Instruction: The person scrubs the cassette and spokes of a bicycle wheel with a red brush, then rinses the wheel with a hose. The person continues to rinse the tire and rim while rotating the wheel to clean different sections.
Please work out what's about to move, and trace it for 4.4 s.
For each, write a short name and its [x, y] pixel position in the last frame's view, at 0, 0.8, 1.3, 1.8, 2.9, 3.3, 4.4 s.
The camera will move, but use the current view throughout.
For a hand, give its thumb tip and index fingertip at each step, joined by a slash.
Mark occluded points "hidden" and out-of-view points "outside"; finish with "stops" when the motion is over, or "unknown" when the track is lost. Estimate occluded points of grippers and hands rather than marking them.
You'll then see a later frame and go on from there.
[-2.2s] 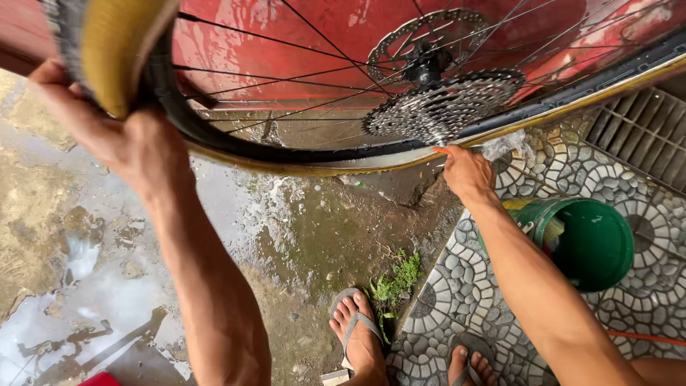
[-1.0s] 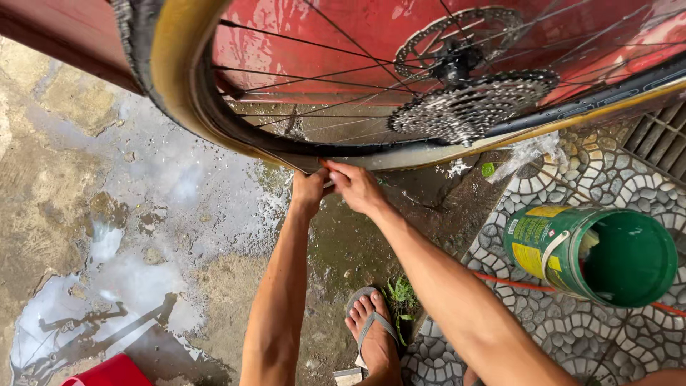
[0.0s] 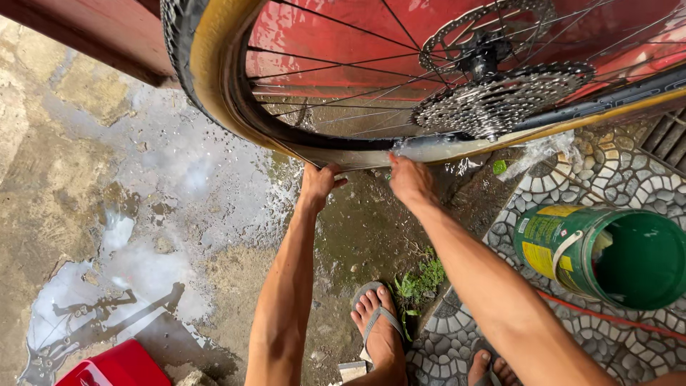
orange water hose: [393, 159] [371, 156] [347, 161] [357, 165] [373, 158] [342, 165] [527, 270]
left hand: [337, 167]/[340, 161] [337, 167]/[336, 159] [338, 167]/[339, 159] [332, 168]/[338, 160] [320, 164]/[318, 153] [317, 169]/[323, 160] [320, 171]/[325, 160]
right hand: [400, 172]/[395, 168] [376, 163]/[367, 158] [365, 166]/[358, 169] [363, 165]/[359, 170] [381, 163]/[377, 165] [349, 159]/[344, 160] [346, 167]/[347, 176]

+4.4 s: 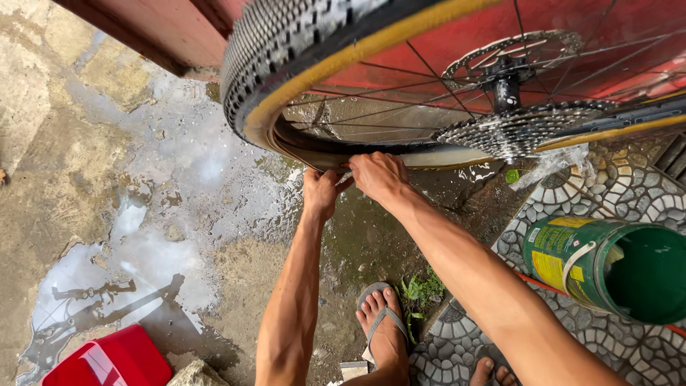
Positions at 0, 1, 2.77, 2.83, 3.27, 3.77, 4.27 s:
bicycle wheel with tan-wall tire: [498, 88] [472, 99] [544, 85] [554, 83] [496, 85] [481, 76] [478, 78]
orange water hose: [536, 283] [569, 306] [481, 209] [482, 208] [454, 201] [445, 211] [442, 213]
left hand: [334, 171]/[340, 161] [339, 156]/[339, 154] [338, 18]/outside [350, 63]/[287, 20] [345, 182]/[345, 167] [353, 164]/[351, 165] [349, 171]/[343, 170]
right hand: [361, 169]/[361, 178] [374, 168]/[376, 167] [483, 215]/[482, 199] [481, 213]/[481, 197] [455, 211]/[455, 193] [444, 219]/[444, 200] [443, 221]/[442, 203]

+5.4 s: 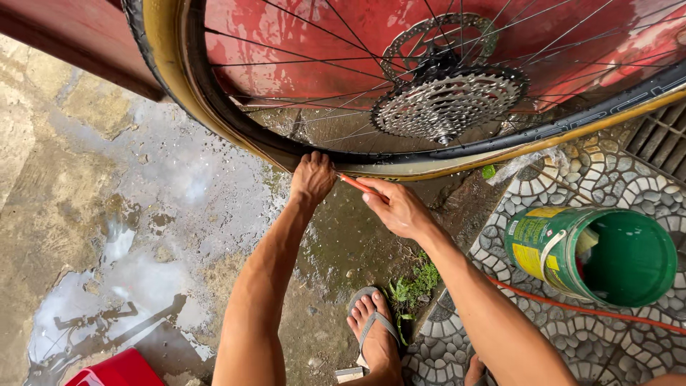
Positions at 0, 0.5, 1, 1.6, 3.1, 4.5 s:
orange water hose: [360, 187] [360, 193] [373, 189] [367, 189] [355, 181] [330, 174]
left hand: [328, 171]/[331, 164] [326, 175]/[322, 177] [318, 159]/[316, 163] [324, 177]/[317, 197] [312, 164]/[314, 162] [309, 173]/[313, 168]
right hand: [366, 197]/[362, 181] [363, 201]/[361, 187] [374, 197]/[372, 182] [372, 197]/[369, 184] [362, 187]/[359, 176] [336, 169]/[336, 171]

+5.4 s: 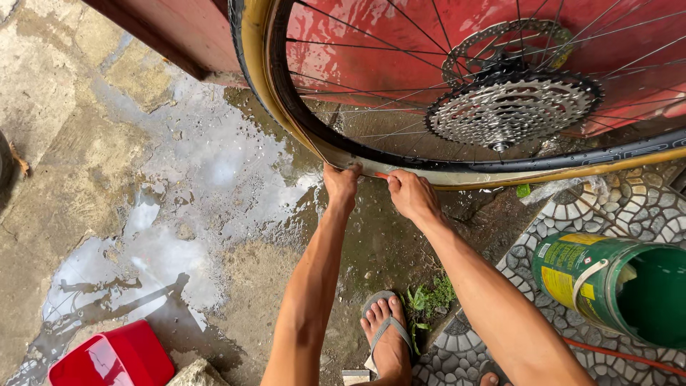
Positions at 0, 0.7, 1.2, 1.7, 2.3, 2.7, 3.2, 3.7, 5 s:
bicycle wheel with tan-wall tire: [499, 77] [494, 76] [499, 78] [498, 76] [506, 74] [509, 81] [511, 76] [514, 79] [507, 83]
orange water hose: [384, 177] [385, 183] [384, 177] [383, 184] [378, 159] [563, 312] [554, 309] [591, 355] [405, 221]
left hand: [356, 166]/[345, 160] [341, 152]/[346, 171] [346, 164]/[347, 162] [341, 151]/[349, 164] [339, 155]/[347, 162] [335, 154]/[347, 167] [335, 153]/[346, 168] [335, 157]/[346, 167] [407, 225]/[420, 228]
right hand: [392, 180]/[390, 179] [395, 187]/[394, 184] [394, 182]/[393, 180] [394, 188]/[394, 186] [373, 176]/[370, 172] [356, 164]/[356, 159] [357, 160]/[356, 159] [382, 182]/[386, 186] [448, 174]/[443, 160]

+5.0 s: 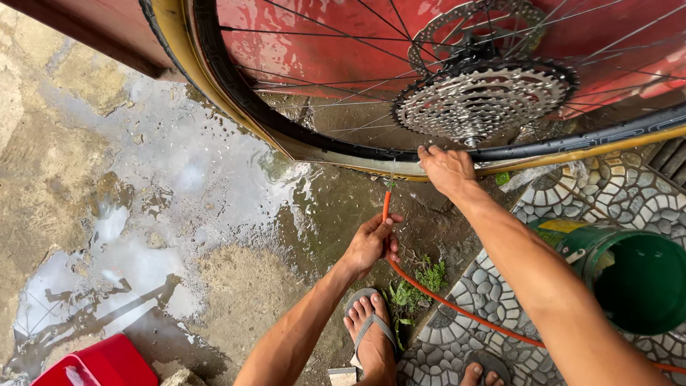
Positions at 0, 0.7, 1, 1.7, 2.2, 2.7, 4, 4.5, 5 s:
bicycle wheel with tan-wall tire: [472, 66] [472, 66] [472, 66] [472, 66] [472, 66] [465, 65] [449, 65] [454, 68] [453, 59]
orange water hose: [386, 214] [381, 214] [397, 219] [438, 228] [434, 220] [475, 203] [486, 208] [488, 215] [498, 217]
left hand: [388, 218]/[401, 221] [385, 218]/[396, 220] [400, 225]/[410, 228] [441, 241]/[446, 242] [440, 227]/[430, 235] [442, 167]/[444, 164] [448, 165]/[445, 163] [457, 160]/[453, 164] [462, 170]/[459, 171]
right hand: [428, 163]/[423, 149] [455, 184]/[452, 179] [486, 208]/[488, 181] [446, 183]/[437, 180] [453, 188]/[433, 196] [482, 214]/[472, 203] [496, 219]/[483, 212] [497, 224]/[485, 217] [507, 230]/[495, 222]

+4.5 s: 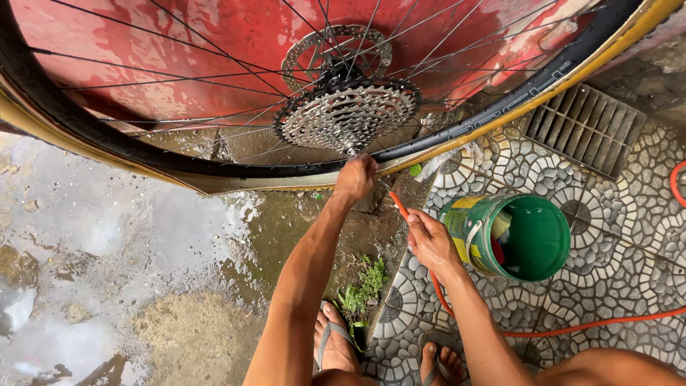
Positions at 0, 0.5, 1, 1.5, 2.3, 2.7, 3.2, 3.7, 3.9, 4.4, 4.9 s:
bicycle wheel with tan-wall tire: [339, 81] [337, 74] [336, 72] [337, 71] [332, 69] [326, 70] [331, 71] [337, 71] [339, 70] [324, 72] [327, 73]
orange water hose: [402, 209] [411, 209] [408, 210] [414, 211] [417, 209] [421, 208] [416, 211] [418, 212] [419, 213] [419, 213] [419, 204]
left hand: [371, 162]/[369, 167] [378, 170]/[376, 172] [373, 172]/[376, 164] [383, 158]/[384, 158] [377, 162]/[379, 149] [386, 190]/[369, 196] [377, 161]/[380, 160] [389, 157]/[394, 150] [386, 164]/[391, 156] [389, 161]/[381, 162] [400, 162]/[398, 163]
right hand: [409, 216]/[401, 212] [418, 220]/[411, 214] [414, 221]/[408, 215] [414, 224]/[412, 217] [414, 225]/[414, 217] [421, 222]/[421, 214] [415, 227]/[413, 221] [416, 226]/[416, 219] [417, 227]/[416, 219] [416, 226]/[415, 218] [417, 220]/[417, 210]

